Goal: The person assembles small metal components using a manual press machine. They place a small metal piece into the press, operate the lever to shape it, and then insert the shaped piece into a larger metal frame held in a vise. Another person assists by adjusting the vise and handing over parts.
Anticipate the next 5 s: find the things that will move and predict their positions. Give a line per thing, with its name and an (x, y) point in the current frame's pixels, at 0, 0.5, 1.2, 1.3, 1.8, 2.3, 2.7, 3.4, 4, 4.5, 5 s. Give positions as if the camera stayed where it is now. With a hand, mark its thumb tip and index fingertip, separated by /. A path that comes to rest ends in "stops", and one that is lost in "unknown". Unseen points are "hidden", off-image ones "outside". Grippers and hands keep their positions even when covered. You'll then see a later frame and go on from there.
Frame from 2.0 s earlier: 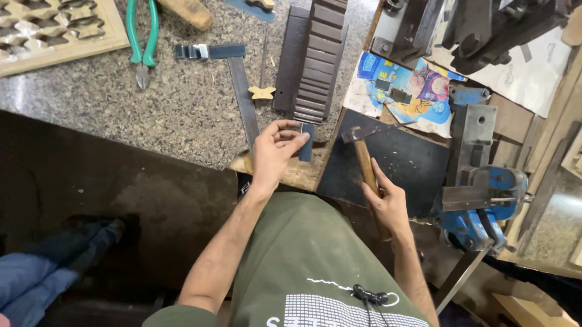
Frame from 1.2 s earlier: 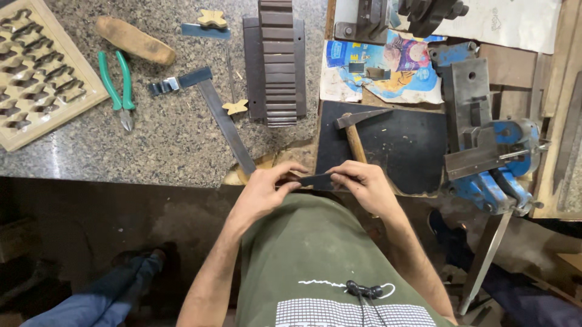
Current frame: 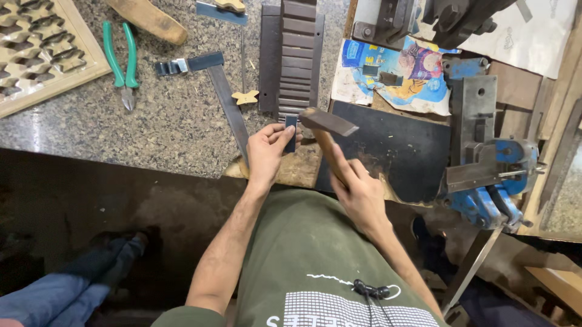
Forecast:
small dark steel strip: (290, 134) (299, 138) (269, 139) (258, 139) (231, 172) (286, 157) (288, 153) (311, 147) (309, 146) (315, 152) (331, 110)
wooden-handled hammer: (331, 153) (330, 154) (391, 151) (287, 104) stops
butterfly-shaped wooden template: (245, 97) (245, 97) (245, 97) (245, 97) (278, 112) (363, 160) (328, 138) (314, 134) (316, 132) (320, 139) hidden
left hand: (290, 129)/(293, 127) (299, 130)/(300, 128) (271, 132)/(269, 123) (259, 132)/(257, 123) (230, 149)/(238, 154) (290, 139)/(294, 142) (295, 153)/(297, 145) (306, 149)/(308, 142) (302, 150)/(305, 141) (304, 158)/(312, 146) (336, 107)/(346, 99)
right hand: (333, 176)/(335, 145) (331, 172)/(329, 143) (383, 153)/(390, 140) (365, 145)/(370, 131) (279, 125)/(274, 111) (378, 178)/(379, 155) (331, 153)/(339, 136) (311, 152)/(316, 133) (314, 148)/(318, 136) (317, 154)/(321, 141) (380, 201)/(405, 198)

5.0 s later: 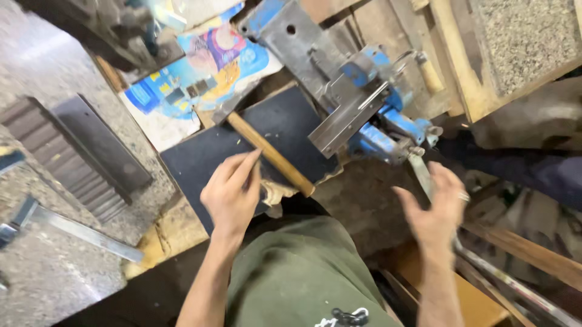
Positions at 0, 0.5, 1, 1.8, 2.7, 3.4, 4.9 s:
small dark steel strip: (249, 177) (261, 73) (263, 77) (276, 72) (268, 66) hidden (243, 209)
butterfly-shaped wooden template: hidden hidden hidden hidden (190, 210) hidden (215, 209)
long steel press lever: (427, 186) (411, 220) (397, 218) (402, 226) (401, 217) (409, 220) (425, 201)
left hand: (255, 165)/(256, 153) (262, 78)/(265, 64) (257, 83)/(263, 72) (267, 75)/(270, 68) (250, 74)/(265, 66) (250, 75)/(260, 68) (235, 218)/(234, 204)
right hand: (399, 194)/(428, 175) (442, 265)/(451, 261) (428, 262)/(436, 256) (424, 263)/(434, 257) (423, 262)/(436, 252) (434, 273)/(445, 266) (259, 213)/(244, 189)

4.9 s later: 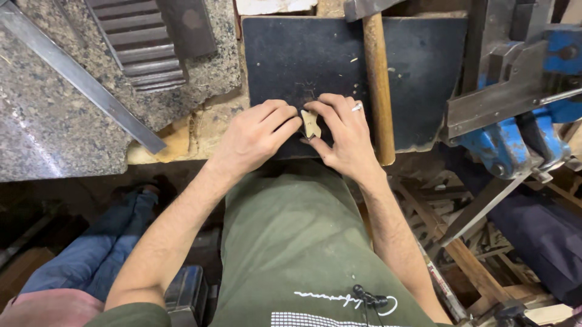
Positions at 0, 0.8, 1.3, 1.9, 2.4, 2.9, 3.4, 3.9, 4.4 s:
small dark steel strip: (302, 130) (321, 144) outside outside outside outside outside outside hidden
butterfly-shaped wooden template: (310, 124) (293, 76) stops
long steel press lever: (477, 209) (477, 209) (405, 171) (372, 192) (366, 184) (364, 180) (364, 182) (381, 172) (495, 174)
left hand: (286, 135)/(296, 119) (310, 149)/(307, 135) outside outside outside outside outside outside (329, 46)/(351, 42)
right hand: (307, 140)/(310, 106) (336, 147)/(334, 130) (388, 202)/(403, 204) (377, 239)/(388, 236) (370, 220)/(377, 224) (366, 213)/(375, 212) (368, 217)/(376, 213) (377, 208)/(391, 209) (425, 113)/(453, 83)

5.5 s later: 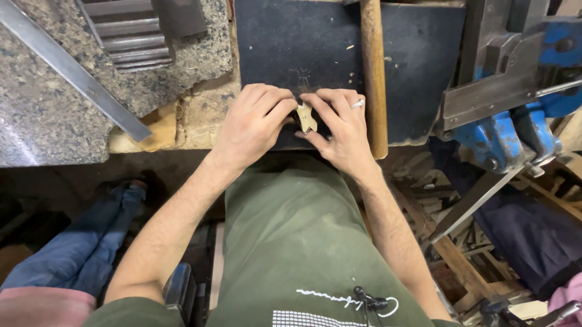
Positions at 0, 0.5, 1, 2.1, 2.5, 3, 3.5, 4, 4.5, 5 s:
small dark steel strip: (298, 109) (299, 112) (299, 127) outside outside outside outside outside outside outside
butterfly-shaped wooden template: (306, 118) (309, 119) (305, 107) (114, 99) stops
long steel press lever: (470, 204) (470, 204) (470, 204) (358, 193) (356, 193) (359, 191) (349, 184) (356, 193) (352, 201) (361, 195)
left hand: (287, 118)/(292, 103) (284, 123)/(296, 109) (277, 122)/(290, 119) outside outside outside outside outside outside outside
right hand: (300, 132)/(305, 97) (299, 134)/(304, 98) (301, 148)/(310, 109) (358, 250)/(365, 255) (353, 246)/(360, 254) (353, 239)/(359, 241) (349, 235)/(355, 237) (349, 239)/(356, 236) (347, 242)/(356, 238) (354, 250)/(367, 247)

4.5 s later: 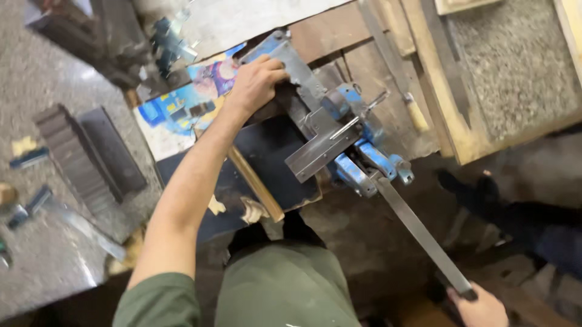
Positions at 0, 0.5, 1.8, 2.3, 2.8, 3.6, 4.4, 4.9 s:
small dark steel strip: (289, 82) (291, 73) hidden (261, 192) (270, 190) hidden (221, 194) (225, 184)
wooden-handled hammer: (249, 175) (249, 175) (249, 175) (249, 175) (249, 175) (297, 169) (365, 156) (331, 144)
butterfly-shaped wooden template: (216, 205) (216, 205) (271, 193) (284, 196) (292, 194) (195, 149) stops
long steel press lever: (426, 238) (432, 229) (386, 193) stops
left hand: (273, 77)/(286, 73) (278, 72)/(292, 69) (248, 200)/(252, 194) (254, 194)/(251, 180) (272, 186)/(266, 180) (249, 190)/(239, 179) (220, 192)/(216, 185) (223, 170)/(217, 166)
right hand: (442, 278)/(451, 271) (457, 286)/(470, 279) (267, 213)/(250, 182) (272, 204)/(263, 182) (284, 198)/(269, 181) (301, 201)/(297, 177) (367, 184)/(383, 167) (346, 179)/(361, 160)

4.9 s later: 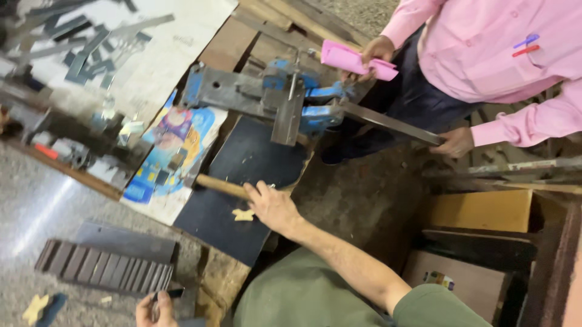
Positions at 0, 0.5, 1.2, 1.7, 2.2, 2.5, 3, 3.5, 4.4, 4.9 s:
small dark steel strip: (170, 296) (142, 296) (97, 295) (104, 283) (97, 311) (93, 307) (90, 319) (91, 321) (99, 311) (98, 301)
wooden-handled hammer: (229, 188) (112, 271) stops
thin metal pin: hidden hidden hidden hidden (239, 143) (239, 145) (237, 142) (199, 121) hidden hidden
left hand: (159, 286)/(151, 288) (109, 267)/(102, 267) (94, 268)/(91, 265) (100, 279)/(97, 270) (98, 305)/(97, 296) (98, 299)/(98, 291) (92, 306)/(94, 300) (95, 308)/(97, 300) (99, 299)/(101, 291) (92, 292)/(91, 284)
right hand: (250, 205)/(247, 183) (222, 226)/(223, 216) (301, 155)/(302, 153) (257, 147)/(252, 144) (245, 146)/(242, 145) (242, 146)/(238, 146) (237, 140)/(235, 143) (208, 117)/(206, 116) (216, 188)/(216, 189) (188, 227)/(188, 222)

